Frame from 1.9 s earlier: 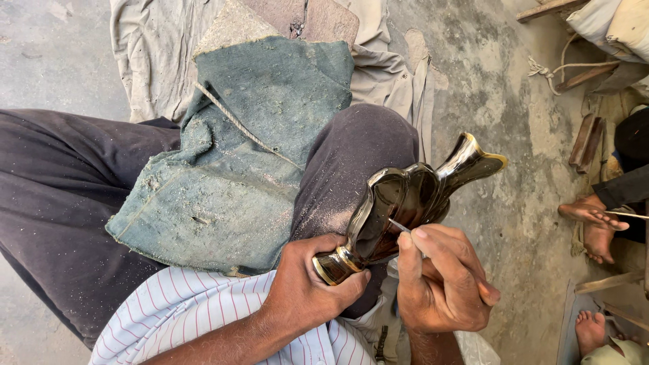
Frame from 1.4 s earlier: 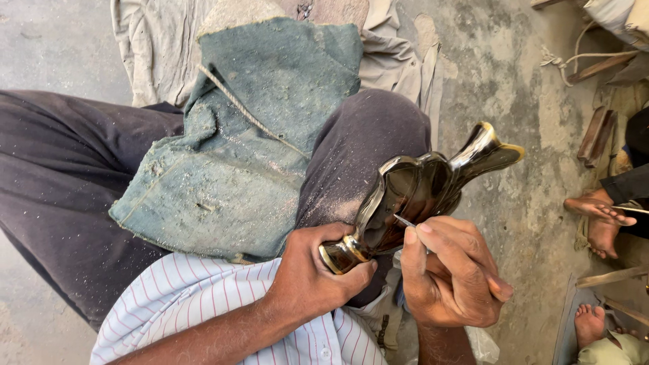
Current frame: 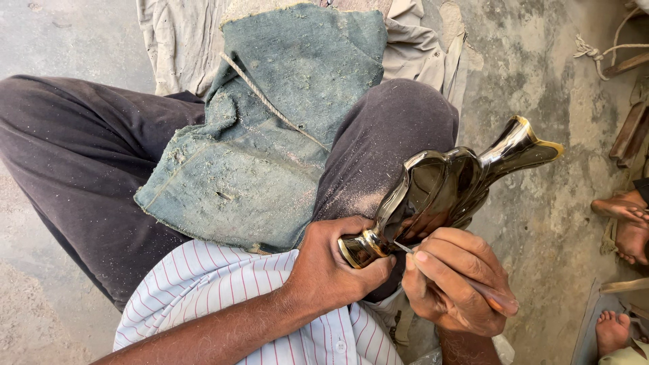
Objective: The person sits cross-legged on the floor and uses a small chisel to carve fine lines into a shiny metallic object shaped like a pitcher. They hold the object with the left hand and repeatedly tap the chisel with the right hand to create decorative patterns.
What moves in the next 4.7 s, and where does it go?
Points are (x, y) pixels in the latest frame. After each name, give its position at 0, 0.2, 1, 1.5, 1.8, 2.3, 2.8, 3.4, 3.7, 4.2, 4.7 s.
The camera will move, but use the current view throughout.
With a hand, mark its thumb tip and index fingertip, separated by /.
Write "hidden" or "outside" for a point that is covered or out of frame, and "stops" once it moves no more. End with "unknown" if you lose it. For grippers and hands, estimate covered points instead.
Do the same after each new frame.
shiny metallic pitcher-shaped vase: (438, 191) (437, 190) (448, 224) (424, 199) (414, 209) (401, 207) (390, 206) (383, 202) (388, 205) stops
small chisel with orange handle: (410, 250) (407, 252) (565, 207) (501, 205) (462, 204) (456, 190) (451, 178) (447, 177) (445, 200) (444, 197) (438, 200)
left hand: (391, 263)/(388, 253) (391, 263)/(386, 254) (358, 212)/(382, 177) (368, 238)/(358, 198) (367, 245)/(350, 221) (349, 246)/(338, 220) (336, 248)/(331, 217) stops
right hand: (410, 254)/(421, 251) (406, 256)/(420, 253) (583, 218)/(569, 219) (528, 180)/(530, 176) (476, 208)/(488, 208) (460, 193)/(477, 190) (453, 183)/(471, 175) (449, 181)/(465, 176) (449, 201)/(461, 200) (441, 201)/(460, 197) (438, 204)/(455, 203)

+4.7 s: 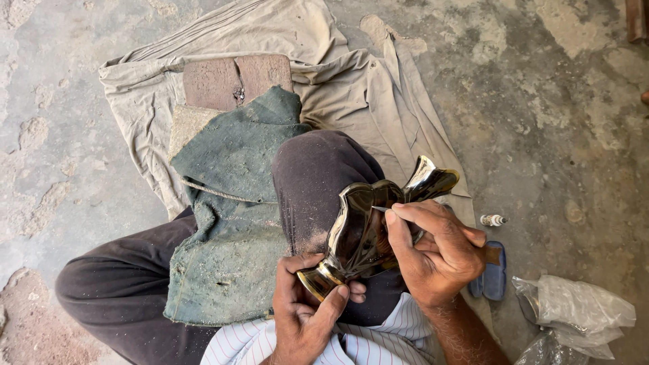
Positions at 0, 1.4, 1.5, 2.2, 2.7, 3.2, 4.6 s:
shiny metallic pitcher-shaped vase: (369, 225) (376, 221) (376, 221) (381, 218) (382, 218) (386, 217) (389, 215)
small chisel with orange handle: (387, 210) (388, 226) (386, 229) (390, 234) (390, 237) (389, 244) (387, 266)
left hand: (338, 285)/(321, 261) (342, 286)/(325, 259) (342, 287)/(325, 259) (346, 287)/(328, 257) (349, 288)/(331, 259) (352, 287)/(334, 259) (355, 284)/(339, 256)
right hand: (391, 213)/(401, 206) (391, 226)/(400, 221) (390, 230)/(398, 226) (395, 238)/(401, 231) (395, 239)/(401, 233) (395, 244)/(402, 240) (391, 266)/(397, 264)

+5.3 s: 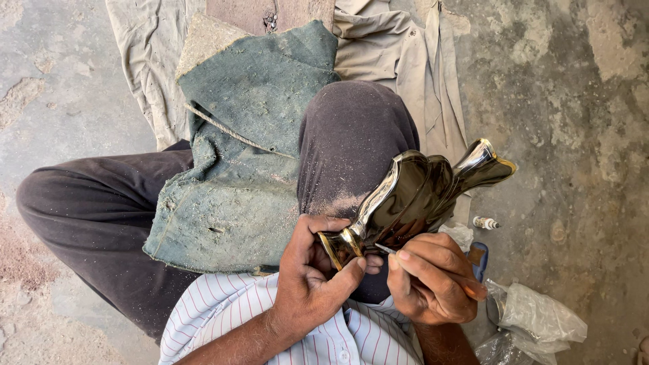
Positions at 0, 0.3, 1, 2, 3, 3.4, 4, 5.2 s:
shiny metallic pitcher-shaped vase: (411, 197) (409, 196) (387, 199) (390, 201) (398, 200) (406, 200) stops
small chisel with orange handle: (392, 252) (384, 254) (428, 179) (419, 194) (421, 203) (417, 220) (416, 212) (409, 225)
left hand: (358, 259)/(346, 227) (354, 257)/(344, 226) (341, 255)/(330, 224) (345, 258)/(334, 227) (353, 258)/(342, 228) (355, 260)/(344, 229) stops
right hand: (393, 253)/(404, 251) (385, 257)/(396, 253) (429, 181)/(444, 173) (422, 192)/(435, 192) (425, 204)/(437, 204) (425, 222)/(433, 220) (420, 216)/(431, 211) (412, 228)/(422, 225)

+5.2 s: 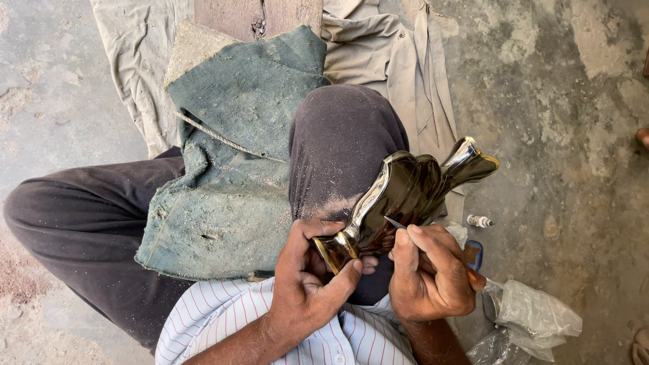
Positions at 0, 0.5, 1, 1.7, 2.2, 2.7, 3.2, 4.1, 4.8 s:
shiny metallic pitcher-shaped vase: (400, 198) (402, 198) (406, 197) (407, 197) (370, 183) (383, 175) (371, 176) stops
small chisel with orange handle: (402, 227) (394, 238) (389, 249) (396, 252) (387, 219) (416, 157) (402, 144) (400, 130) (400, 148)
left hand: (354, 260)/(341, 232) (354, 261)/(340, 232) (356, 263)/(342, 231) (354, 260)/(343, 225) (350, 158)/(353, 97) (380, 103)/(411, 64) (380, 96)/(406, 70) (383, 95)/(404, 70) (388, 96)/(407, 69)
right hand: (405, 229)/(414, 226) (397, 242)/(409, 240) (391, 251)/(402, 249) (409, 260)/(418, 254) (399, 219)/(411, 216) (429, 162)/(441, 155) (405, 151)/(424, 140) (406, 137)/(422, 122) (404, 148)/(422, 139)

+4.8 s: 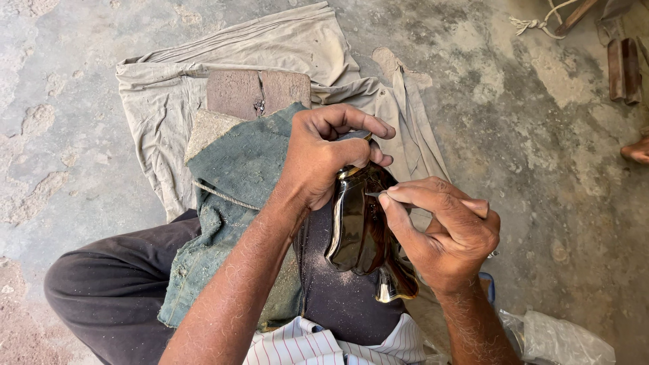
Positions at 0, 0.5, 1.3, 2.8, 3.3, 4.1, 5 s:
shiny metallic pitcher-shaped vase: (362, 223) (364, 221) (362, 221) (369, 219) (370, 219) (375, 216) (375, 214)
small chisel with orange handle: (381, 196) (380, 215) (381, 206) (382, 226) (379, 243) (381, 247) (383, 258)
left hand: (368, 153)/(380, 131) (370, 153)/(380, 133) (370, 152)/(381, 132) (375, 150)/(386, 129) (376, 149)/(386, 131) (378, 147)/(390, 128) (383, 142)/(392, 125)
right hand: (385, 195)/(398, 188) (385, 223)/(399, 216) (386, 209)/(398, 200) (385, 234)/(399, 226) (382, 245)/(394, 240) (386, 250)/(394, 243) (385, 264)/(396, 258)

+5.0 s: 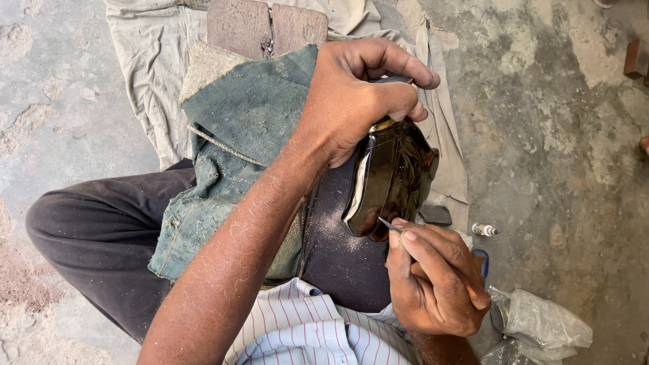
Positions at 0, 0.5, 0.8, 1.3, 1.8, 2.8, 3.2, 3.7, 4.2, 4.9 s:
small chisel with orange handle: (394, 228) (388, 238) (387, 243) (385, 244) (419, 160) (406, 165) (407, 181) (406, 176) (404, 204) (398, 217)
left hand: (411, 98)/(425, 79) (413, 98)/(427, 79) (414, 99)/(428, 79) (413, 100)/(425, 82) (404, 108)/(423, 88) (409, 111)/(423, 89) (413, 110)/(426, 89) (414, 109)/(426, 88) (418, 108)/(430, 88) (423, 105)/(433, 85)
right hand: (395, 235)/(410, 230) (392, 243)/(403, 242) (390, 247)/(399, 246) (389, 249)/(396, 248) (416, 161)/(436, 145) (414, 168)/(428, 160) (415, 192)/(429, 184) (412, 184)/(426, 175) (409, 210)/(426, 203) (407, 222)/(417, 216)

